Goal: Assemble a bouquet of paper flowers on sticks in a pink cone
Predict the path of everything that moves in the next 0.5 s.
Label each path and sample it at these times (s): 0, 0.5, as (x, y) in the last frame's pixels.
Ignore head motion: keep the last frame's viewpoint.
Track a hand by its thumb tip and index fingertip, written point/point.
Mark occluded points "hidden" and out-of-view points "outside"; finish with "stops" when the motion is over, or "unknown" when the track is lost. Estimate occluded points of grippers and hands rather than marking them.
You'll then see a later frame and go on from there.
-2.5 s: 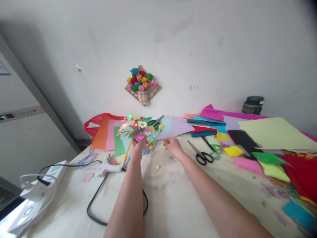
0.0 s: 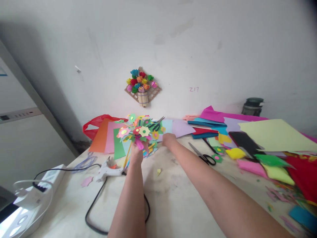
yellow paper flower on lilac stick: (163, 136) (174, 143)
left hand: (148, 139)/(145, 137) (155, 142)/(153, 141)
right hand: (163, 144)/(163, 140) (173, 137)/(171, 137)

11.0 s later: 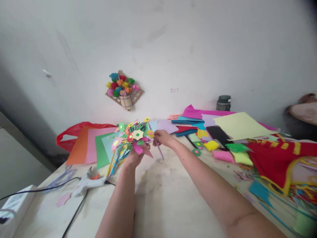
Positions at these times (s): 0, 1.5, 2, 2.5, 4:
paper flower bouquet in pink cone: (135, 138) (128, 136) (123, 137) hidden (129, 137)
large black-handled scissors: hidden (182, 153) (181, 149) (180, 148) (164, 148)
left hand: (148, 148)/(146, 141) (142, 141)/(138, 137) (139, 141)/(136, 141) unknown
right hand: (153, 138)/(152, 139) (182, 156)/(178, 151) (183, 152)/(180, 149) (183, 151)/(181, 150) (159, 151)/(165, 153)

